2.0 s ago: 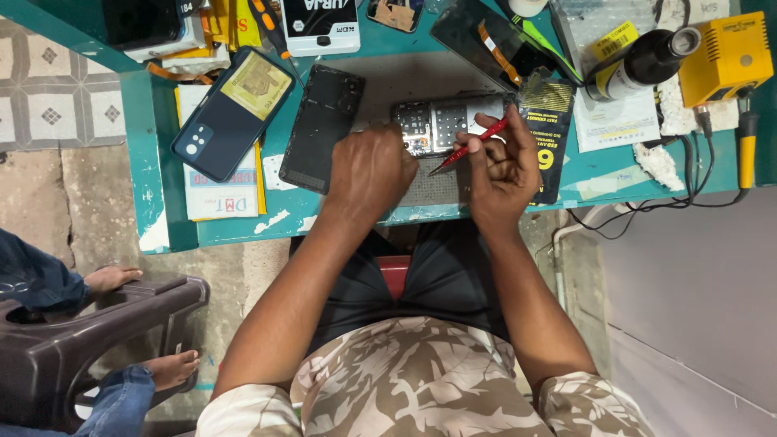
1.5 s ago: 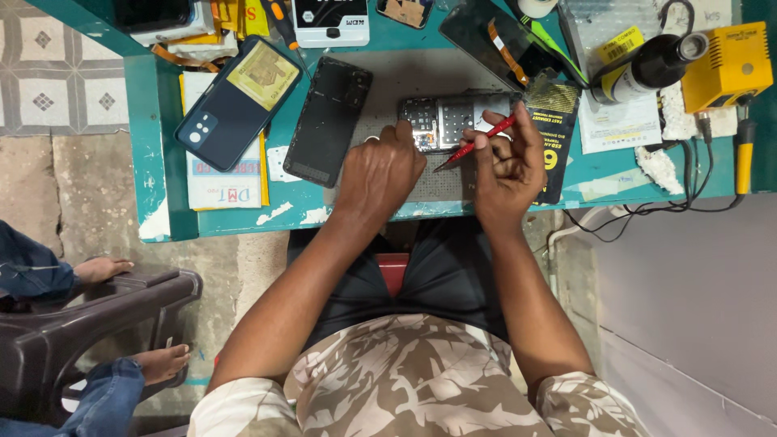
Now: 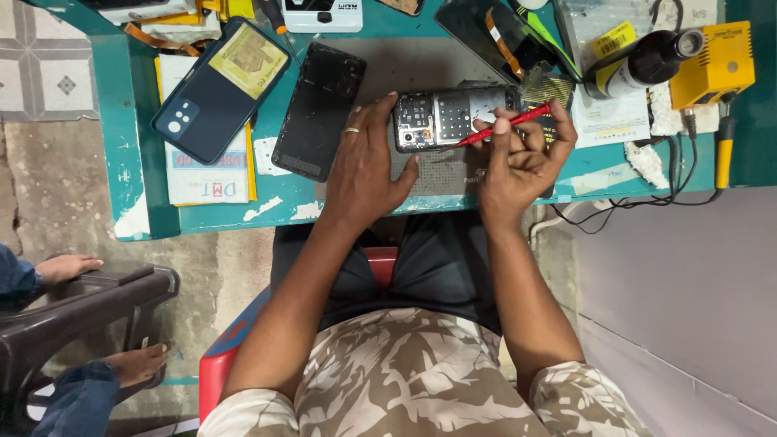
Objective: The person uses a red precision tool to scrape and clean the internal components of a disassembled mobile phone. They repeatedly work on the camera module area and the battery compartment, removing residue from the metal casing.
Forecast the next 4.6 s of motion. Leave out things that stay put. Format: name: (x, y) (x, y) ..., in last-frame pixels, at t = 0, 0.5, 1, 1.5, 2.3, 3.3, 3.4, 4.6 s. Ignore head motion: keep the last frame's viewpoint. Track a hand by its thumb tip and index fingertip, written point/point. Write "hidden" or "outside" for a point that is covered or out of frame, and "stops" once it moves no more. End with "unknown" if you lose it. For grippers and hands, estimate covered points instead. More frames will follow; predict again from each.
red precision screwdriver: (500, 126) (499, 105) (453, 112) (411, 98) (401, 86) (413, 89) (415, 81) (493, 108)
left hand: (414, 156)/(388, 92) (416, 156)/(383, 86) (421, 163)/(384, 93) (415, 161)/(382, 95) (415, 157)/(374, 84) (417, 161)/(375, 83) (417, 160)/(377, 81) (406, 128)/(402, 121)
right hand: (502, 122)/(559, 100) (494, 104)/(553, 80) (442, 114)/(485, 98) (406, 109)/(418, 76) (408, 90)/(401, 65) (397, 81)/(405, 62) (418, 76)/(413, 48) (503, 111)/(556, 78)

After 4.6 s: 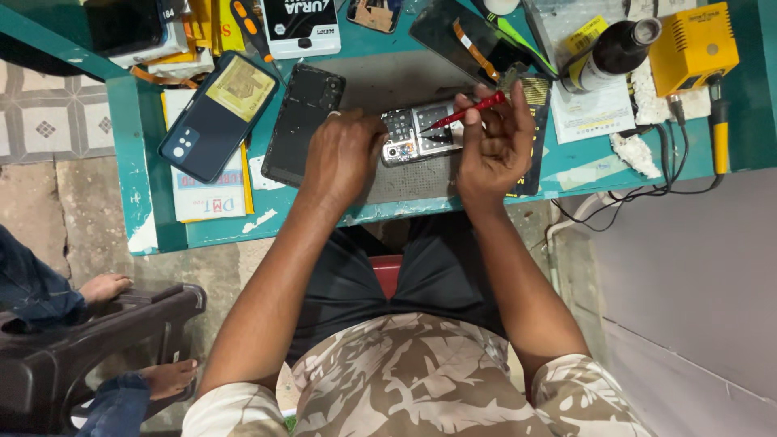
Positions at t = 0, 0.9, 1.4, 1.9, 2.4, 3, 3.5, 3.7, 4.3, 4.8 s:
red precision screwdriver: (463, 113) (459, 115) (459, 116) (433, 83) (449, 91) (455, 95) (440, 129) (437, 131) (408, 123) (405, 125)
left hand: (384, 137)/(380, 131) (350, 120)/(341, 125) (300, 125)/(291, 99) (406, 163)/(354, 93) (411, 169)/(360, 98) (411, 170)/(363, 102) (411, 171)/(357, 100) (410, 171)/(358, 100) (410, 174)/(353, 97) (410, 171)/(361, 100)
right hand: (472, 114)/(518, 80) (465, 116)/(504, 82) (467, 114)/(511, 82) (435, 81)/(463, 50) (451, 87)/(485, 65) (451, 92)/(485, 69) (437, 127)/(464, 107) (435, 128)/(459, 109) (397, 116)/(405, 105) (398, 148)/(412, 130)

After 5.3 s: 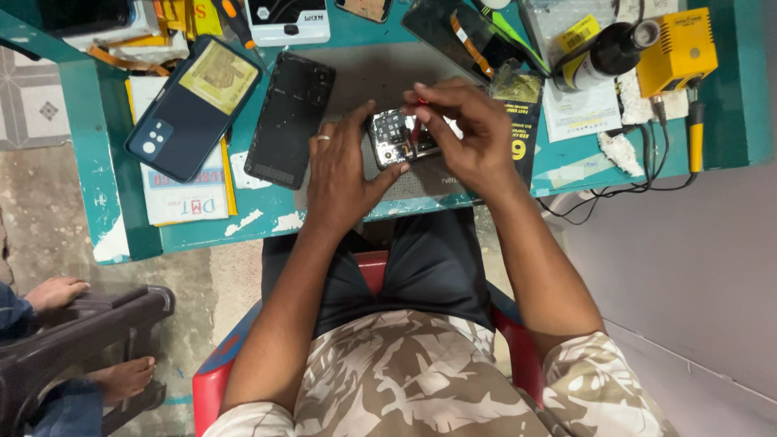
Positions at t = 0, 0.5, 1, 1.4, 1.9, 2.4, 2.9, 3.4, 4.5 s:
red precision screwdriver: (419, 119) (420, 130) (431, 122) (432, 113) (444, 108) (437, 109) (434, 109) (415, 109) (415, 96)
left hand: (409, 171)/(367, 105) (404, 156)/(406, 145) (389, 151)/(404, 143) (395, 158)/(405, 141) (402, 169)/(410, 153) (401, 170)/(410, 153) (401, 170)/(410, 152) (398, 168)/(411, 150) (404, 164)/(393, 145)
right hand: (421, 120)/(421, 102) (408, 136)/(416, 115) (418, 128)/(426, 106) (434, 112)/(450, 61) (443, 109)/(473, 73) (437, 111)/(463, 79) (433, 108)/(455, 76) (394, 109)/(406, 91) (421, 91)/(419, 59)

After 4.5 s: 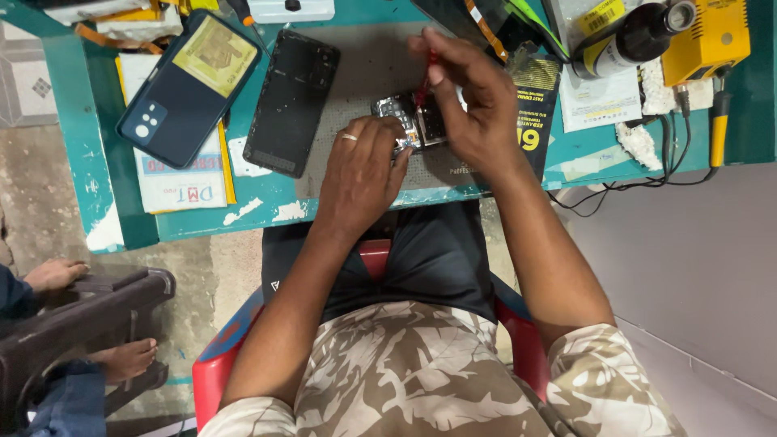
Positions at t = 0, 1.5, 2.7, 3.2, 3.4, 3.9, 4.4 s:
red precision screwdriver: (426, 80) (436, 87) (480, 86) (487, 88) stops
left hand: (411, 153)/(400, 133) (408, 141)/(403, 113) (414, 118)/(407, 112) (319, 105)/(305, 83) (392, 126)/(388, 117) (412, 138)/(417, 131) (421, 136)/(419, 117)
right hand: (433, 76)/(433, 39) (438, 91)/(450, 44) (488, 88)/(556, 54) (493, 89)/(564, 58) (493, 88)/(568, 58) (499, 88)/(576, 63) (495, 82)/(568, 56)

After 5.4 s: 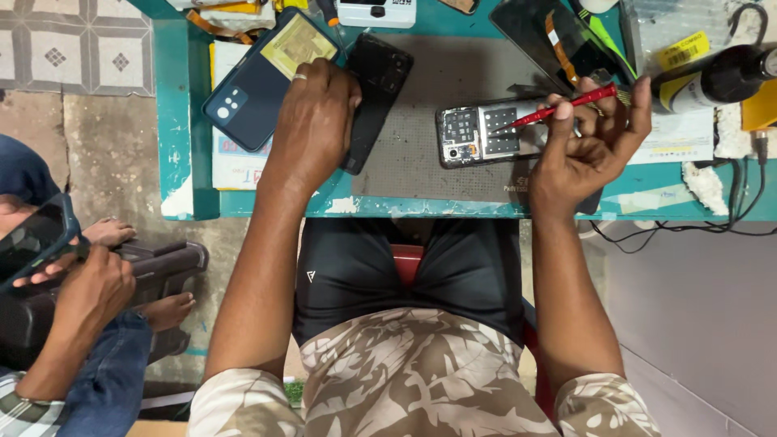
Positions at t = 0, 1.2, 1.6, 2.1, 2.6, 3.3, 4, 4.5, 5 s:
red precision screwdriver: (556, 109) (546, 119) (535, 121) (532, 117) (533, 116) (551, 114) stops
left hand: (349, 98)/(352, 95) (436, 141)/(429, 115) (465, 165)/(456, 119) (468, 166)/(460, 125) (481, 160)/(478, 139) (472, 148)/(470, 135) (466, 140)/(464, 128) (467, 133)/(463, 124) (352, 108)/(347, 101)
right hand: (564, 105)/(639, 90) (552, 114)/(613, 85) (536, 115)/(587, 92) (536, 107)/(584, 78) (536, 106)/(588, 74) (559, 104)/(611, 83) stops

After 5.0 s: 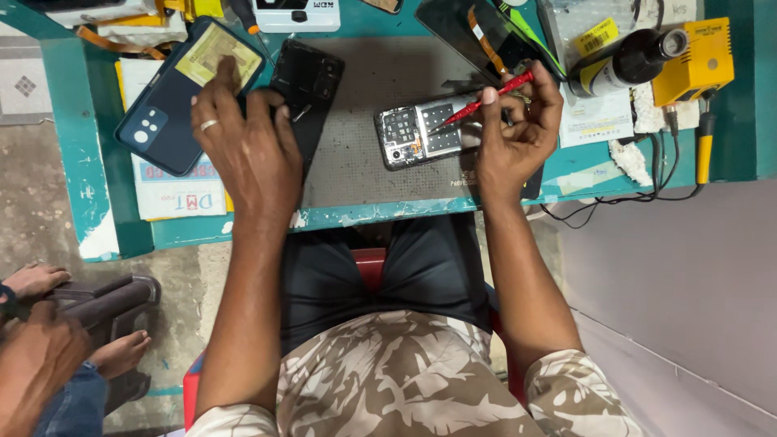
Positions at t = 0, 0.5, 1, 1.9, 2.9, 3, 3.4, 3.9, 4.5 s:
red precision screwdriver: (483, 102) (491, 92) (452, 79) (437, 75) (432, 74) (424, 70) (423, 66) (434, 73) (432, 76)
left hand: (281, 114)/(275, 108) (425, 169)/(381, 98) (420, 170)/(380, 101) (420, 169)/(382, 98) (422, 167)/(384, 98) (421, 166)/(384, 97) (422, 166)/(382, 96) (419, 166)/(385, 97) (421, 166)/(390, 108)
right hand: (487, 93)/(535, 63) (494, 95)/(539, 65) (444, 82)/(481, 53) (430, 78)/(458, 46) (411, 74)/(433, 54) (425, 80)/(434, 55) (419, 78)/(430, 54) (426, 52)/(436, 28) (416, 76)/(435, 49)

